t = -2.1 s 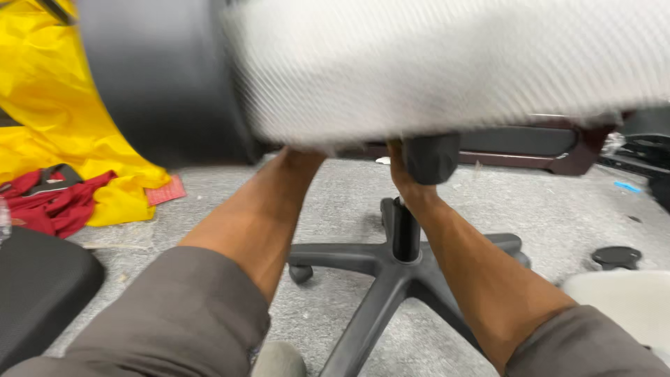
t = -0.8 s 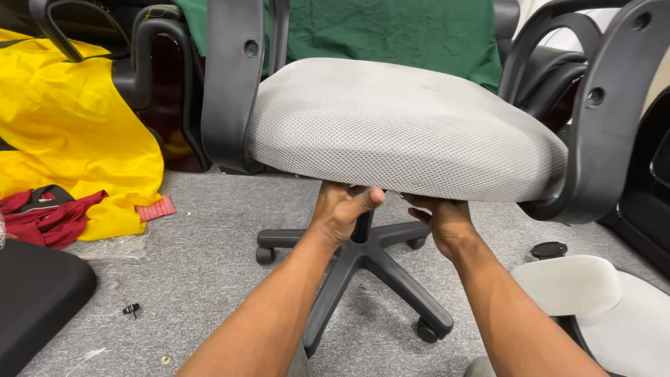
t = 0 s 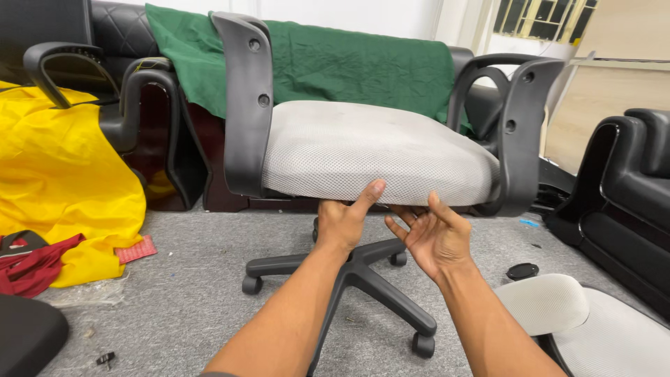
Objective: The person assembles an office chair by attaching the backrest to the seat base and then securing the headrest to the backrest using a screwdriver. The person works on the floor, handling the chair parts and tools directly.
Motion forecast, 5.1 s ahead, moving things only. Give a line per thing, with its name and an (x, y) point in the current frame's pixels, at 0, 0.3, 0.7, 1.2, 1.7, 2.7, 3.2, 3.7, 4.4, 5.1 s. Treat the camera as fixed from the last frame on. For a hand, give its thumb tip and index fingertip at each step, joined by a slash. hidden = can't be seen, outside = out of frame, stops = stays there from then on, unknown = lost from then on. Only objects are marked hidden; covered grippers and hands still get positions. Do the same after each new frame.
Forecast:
grey chair seat with armrests: (377, 152) (372, 148) (370, 143) (355, 147) stops
five-leg wheeled chair base: (345, 264) (349, 263) (350, 256) (333, 250) stops
slatted mesh backrest: (612, 340) (612, 340) (612, 340) (612, 340) (612, 340) (612, 340) (612, 340) outside outside outside
left hand: (382, 186)/(371, 181) (381, 180)/(367, 198) (387, 174)/(365, 187) (413, 201)/(391, 199) (482, 256)/(457, 247) (591, 352)/(561, 337) (576, 354)/(550, 345) (574, 357)/(549, 344) (608, 370)/(600, 333) (542, 327)/(526, 303)
right hand: (427, 195)/(409, 186) (430, 174)/(404, 183) (434, 169)/(409, 183) (431, 183)/(420, 188) (533, 265)/(524, 262) outside outside outside outside/(654, 365) (578, 325)/(572, 320)

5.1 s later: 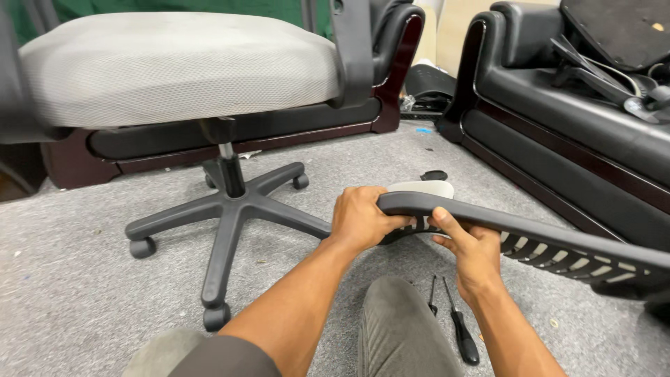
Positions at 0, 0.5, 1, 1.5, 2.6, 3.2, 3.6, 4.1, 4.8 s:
slatted mesh backrest: (523, 236) (459, 221) (397, 217) (359, 197) (326, 194) (309, 240) (331, 269) (303, 287) (272, 273)
left hand: (411, 222)/(400, 204) (334, 235)/(322, 222) (277, 268)/(268, 252) (204, 234)/(196, 219) (143, 307)/(153, 273) outside/(81, 252) (135, 278)/(161, 277) (169, 263)/(172, 263) (146, 261)/(135, 260)
right hand: (440, 212)/(440, 209) (368, 219)/(364, 215) (440, 232)/(478, 210) (485, 215)/(518, 205) (472, 196)/(492, 180) (465, 191)/(489, 186) (478, 242)/(508, 252) (419, 246)/(439, 273) (371, 216)/(379, 231)

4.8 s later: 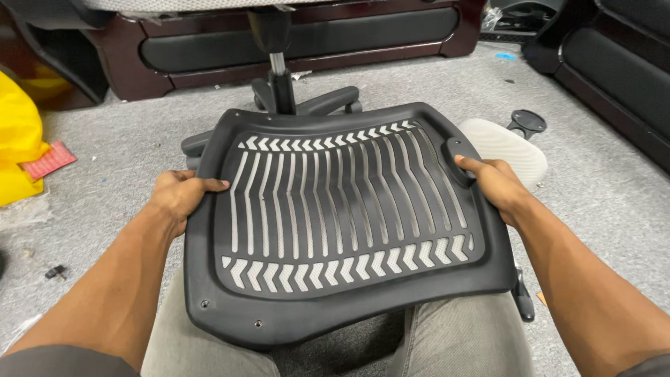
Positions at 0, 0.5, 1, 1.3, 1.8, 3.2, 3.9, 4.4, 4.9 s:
slatted mesh backrest: (345, 209) (319, 206) (283, 216) (274, 216) (261, 216) (245, 222) (262, 219) (262, 220) (263, 225)
left hand: (223, 183)/(209, 182) (195, 178)/(162, 167) (179, 158)/(146, 139) (300, 196)/(263, 170) (455, 274)/(388, 194) (443, 301)/(382, 216) (441, 308)/(392, 220) (449, 306)/(397, 221) (453, 253)/(406, 201)
right hand: (461, 159)/(462, 178) (443, 174)/(446, 165) (418, 223)/(417, 216) (433, 208)/(419, 225) (430, 221)/(432, 245) (439, 230)/(434, 221) (433, 207)/(438, 197) (447, 194)/(444, 190) (452, 196)/(446, 195)

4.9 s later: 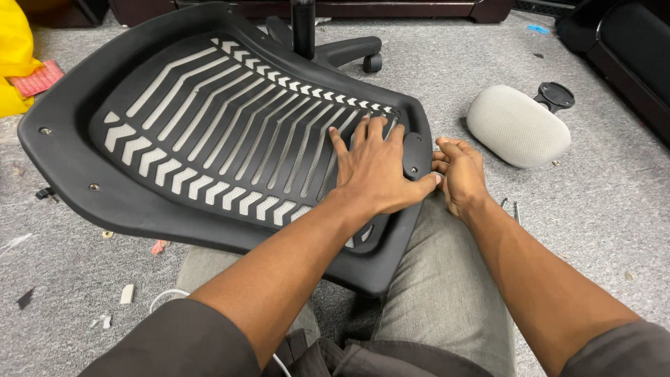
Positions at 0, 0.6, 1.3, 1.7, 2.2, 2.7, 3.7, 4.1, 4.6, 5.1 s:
grey headrest with black bracket: (518, 126) (518, 126) (518, 120) (508, 110) (504, 114) (488, 118) (496, 164) (483, 174) (494, 193) (490, 200)
left hand: (430, 186)/(393, 133) (437, 145)/(417, 104) (440, 99)/(421, 82) (435, 101)/(418, 89) (428, 104)/(416, 95) (425, 111)/(415, 99) (423, 159)/(413, 142) (422, 219)/(388, 133) (421, 180)/(376, 103) (422, 162)/(382, 88)
right hand: (443, 140)/(438, 140) (520, 133)/(516, 133) (532, 143)/(551, 155) (523, 145)/(526, 150) (509, 144)/(547, 155) (505, 138)/(520, 144) (515, 200)/(539, 184) (476, 224)/(495, 201) (483, 245)/(501, 225) (477, 266)/(483, 240)

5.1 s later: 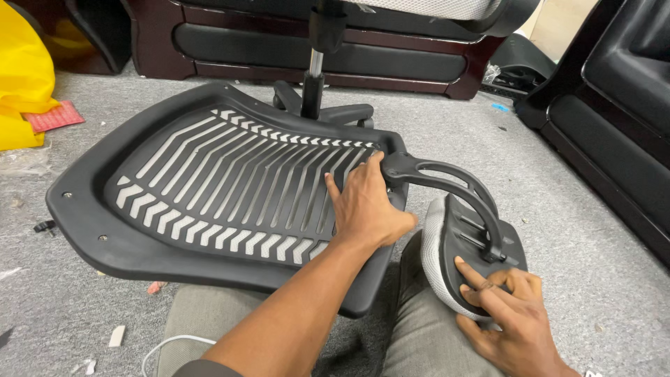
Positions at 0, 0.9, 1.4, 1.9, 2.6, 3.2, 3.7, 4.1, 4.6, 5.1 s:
slatted mesh backrest: (241, 188) (241, 185) (244, 185) (244, 186) (250, 183) (252, 181) (256, 181) stops
grey headrest with black bracket: (471, 257) (468, 249) (472, 243) (470, 245) stops
left hand: (411, 220)/(375, 154) (406, 218)/(365, 144) (410, 202)/(389, 150) (408, 205)/(381, 151) (409, 204)/(379, 152) (406, 202)/(379, 152) stops
right hand: (464, 319)/(468, 294) (504, 248)/(493, 253) (504, 246)/(500, 241) (507, 255)/(511, 243) (489, 293)/(498, 296) (492, 285)/(491, 298) (479, 265)/(477, 273) (474, 259)/(471, 265) (474, 257)/(471, 260) (495, 263)/(491, 261)

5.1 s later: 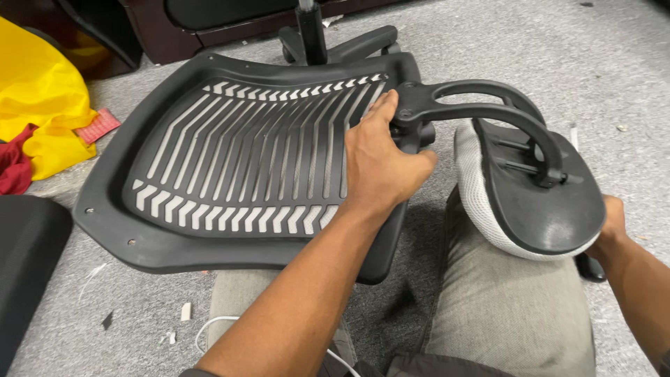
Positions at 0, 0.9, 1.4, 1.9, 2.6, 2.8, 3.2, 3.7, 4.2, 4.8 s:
slatted mesh backrest: (256, 157) (244, 161) (243, 168) (247, 171) (238, 172) (235, 173) (242, 171) (229, 171) (241, 183) (229, 171)
grey headrest with black bracket: (529, 188) (529, 188) (525, 186) (497, 198) (520, 204) (516, 200) (512, 197) (490, 197) (478, 234) (423, 245)
black-handled screwdriver: (575, 141) (553, 24) (447, 67) (447, 78) (438, 103) (438, 96) (446, 90) (443, 87) (416, 123) (374, 141)
left hand: (425, 149)/(387, 90) (428, 160)/(381, 96) (425, 158)/(374, 88) (423, 164)/(380, 101) (456, 175)/(449, 175) (457, 158)/(456, 201) (422, 176)/(416, 191) (370, 137)/(391, 136) (384, 200)/(394, 196) (332, 194)/(341, 187)
right hand: (566, 195)/(560, 193) (523, 51)/(519, 58) (445, 99)/(452, 102) (442, 115)/(455, 117) (438, 132)/(446, 127) (443, 128)/(452, 126) (445, 122)/(456, 120) (442, 122)/(451, 122) (417, 158)/(426, 160) (374, 171)/(388, 165)

